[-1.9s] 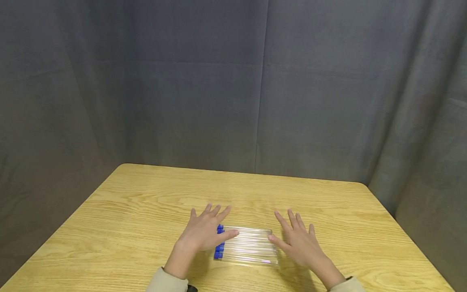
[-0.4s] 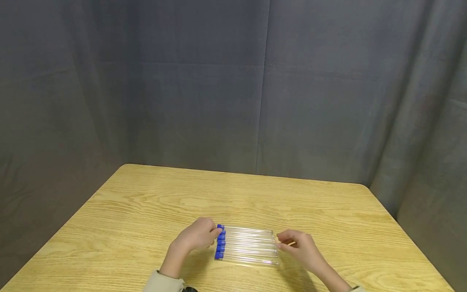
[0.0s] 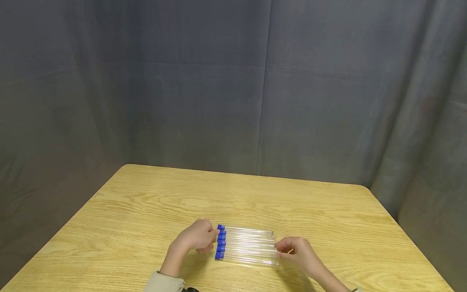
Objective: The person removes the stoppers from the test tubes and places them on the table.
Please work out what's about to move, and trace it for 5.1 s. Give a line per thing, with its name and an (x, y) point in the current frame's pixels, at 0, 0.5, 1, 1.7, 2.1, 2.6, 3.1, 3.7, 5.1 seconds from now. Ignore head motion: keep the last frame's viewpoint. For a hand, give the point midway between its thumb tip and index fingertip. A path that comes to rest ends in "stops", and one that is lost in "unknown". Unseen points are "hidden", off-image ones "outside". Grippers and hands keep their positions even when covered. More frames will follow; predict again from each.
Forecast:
clear glass test tube: (250, 260) (250, 260) (250, 260) (250, 261) (250, 261) (249, 260) (249, 259) (254, 251) (261, 227)
blue stopper: (220, 256) (220, 256) (220, 257) (220, 259) (219, 260) (217, 261) (218, 261) (223, 252) (231, 225)
left hand: (218, 233) (216, 232) (216, 232) (216, 233) (216, 233) (215, 233) (215, 233) (217, 229) (228, 206)
right hand: (274, 246) (272, 255) (273, 258) (273, 259) (272, 258) (271, 254) (272, 250) (276, 241) (285, 220)

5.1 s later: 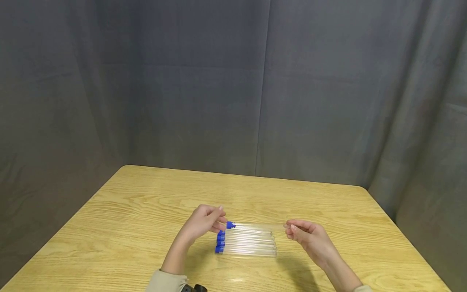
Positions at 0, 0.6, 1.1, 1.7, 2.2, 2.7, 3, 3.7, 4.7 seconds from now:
clear glass test tube: (260, 227) (260, 219) (258, 218) stops
blue stopper: (230, 225) (231, 216) (227, 216) (229, 215) (228, 214) stops

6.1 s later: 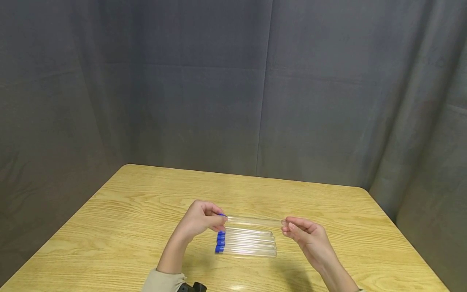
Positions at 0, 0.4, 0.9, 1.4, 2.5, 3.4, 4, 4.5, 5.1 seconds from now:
clear glass test tube: (258, 221) (262, 220) (261, 222) (259, 229) (255, 241) (252, 250) (251, 252) stops
right hand: (285, 218) (289, 218) (287, 220) (286, 224) (279, 235) (277, 241) (275, 244) (274, 246) (274, 249)

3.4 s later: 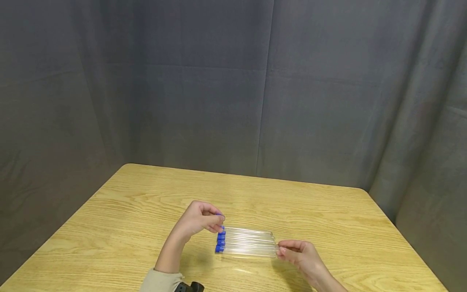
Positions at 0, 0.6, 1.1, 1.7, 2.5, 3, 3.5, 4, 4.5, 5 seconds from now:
clear glass test tube: (252, 250) (251, 252) (251, 254) (251, 255) (251, 258) stops
blue stopper: (220, 216) (220, 216) (220, 217) (220, 216) (220, 218) (221, 219) (221, 220) (222, 221) (223, 226) (217, 227)
left hand: (226, 215) (226, 215) (226, 216) (226, 216) (226, 217) (227, 218) (227, 219) (228, 220) (229, 224) (222, 224)
right hand: (277, 241) (275, 244) (274, 246) (274, 249) (274, 254) (273, 256) (273, 258) (274, 258) (273, 254) (273, 253)

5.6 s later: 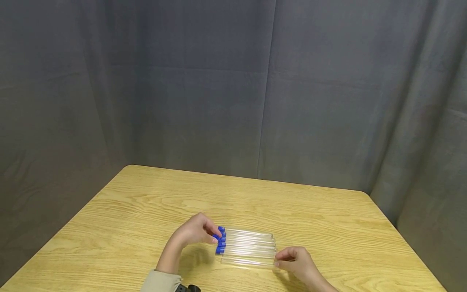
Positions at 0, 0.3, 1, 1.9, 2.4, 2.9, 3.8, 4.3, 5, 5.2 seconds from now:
blue stopper: (217, 238) (217, 241) (215, 246) (216, 253) (216, 256) (215, 257) stops
left hand: (221, 234) (219, 237) (218, 242) (218, 247) (217, 249) (217, 250) (215, 252) (213, 251) (213, 245) (216, 241)

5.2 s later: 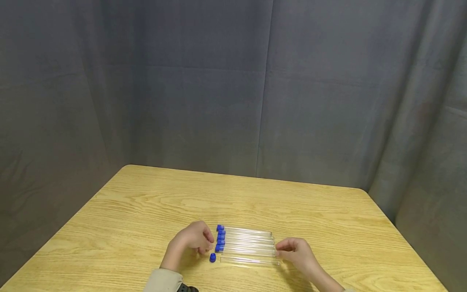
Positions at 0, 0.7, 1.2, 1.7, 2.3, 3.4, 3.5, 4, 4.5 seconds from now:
left hand: (215, 239) (217, 230) stops

